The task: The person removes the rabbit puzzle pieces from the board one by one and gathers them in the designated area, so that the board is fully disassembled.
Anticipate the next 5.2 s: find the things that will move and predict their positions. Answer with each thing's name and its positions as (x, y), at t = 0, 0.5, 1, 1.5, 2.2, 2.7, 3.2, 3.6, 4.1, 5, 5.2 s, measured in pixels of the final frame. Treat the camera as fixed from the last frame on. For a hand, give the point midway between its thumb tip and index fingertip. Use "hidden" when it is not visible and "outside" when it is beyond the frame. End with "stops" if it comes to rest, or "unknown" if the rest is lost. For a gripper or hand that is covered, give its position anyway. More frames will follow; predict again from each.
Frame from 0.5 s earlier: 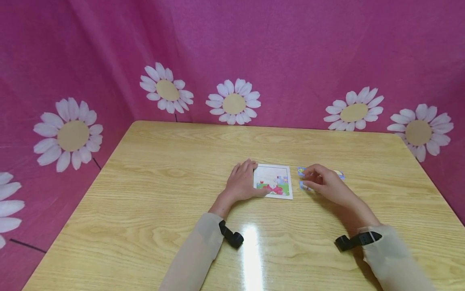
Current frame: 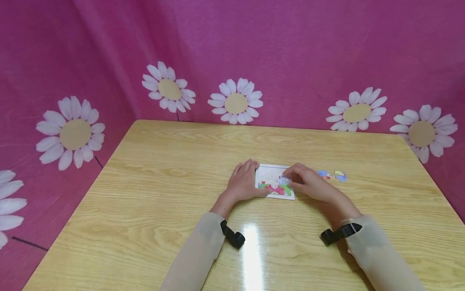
light blue puzzle piece: (284, 180) (284, 180) (284, 181) (283, 180) (285, 181) (298, 183) (313, 185) (326, 187) (338, 189) (344, 190) (344, 190)
right hand: (286, 178) (285, 179) (285, 179) (284, 179) (288, 177) (300, 178) (316, 179) (328, 181) (340, 183) (345, 184) (344, 184)

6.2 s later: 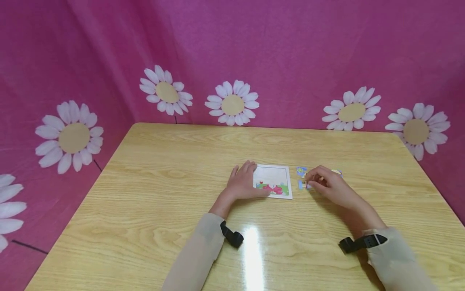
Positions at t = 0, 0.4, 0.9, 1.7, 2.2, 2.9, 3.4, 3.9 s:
green puzzle piece with red flower: (261, 186) (261, 186) (261, 186) (261, 187) (262, 187) (268, 186) (284, 189) (300, 197)
right hand: (307, 180) (284, 179) (266, 184) (265, 184) (265, 181) (273, 180) (288, 184) (303, 190)

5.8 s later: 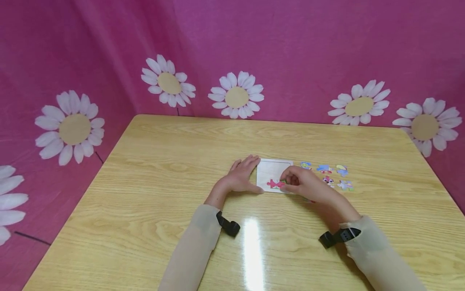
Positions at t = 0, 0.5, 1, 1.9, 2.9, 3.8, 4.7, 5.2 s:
red puzzle piece: (275, 184) (275, 184) (276, 184) (300, 187) (330, 199) stops
right hand: (282, 183) (280, 182) (283, 180) (307, 183) (335, 193) (325, 189) (287, 181) (288, 181)

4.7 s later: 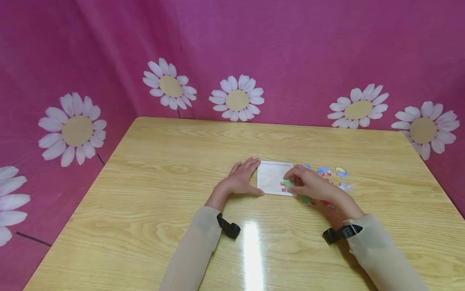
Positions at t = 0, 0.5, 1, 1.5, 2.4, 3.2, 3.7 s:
green puzzle piece with red edge: (287, 186) (287, 186) (288, 187) (301, 190) (338, 198) (352, 203) hidden
right hand: (287, 183) (288, 183) (291, 181) (304, 184) (339, 191) (352, 196) unknown

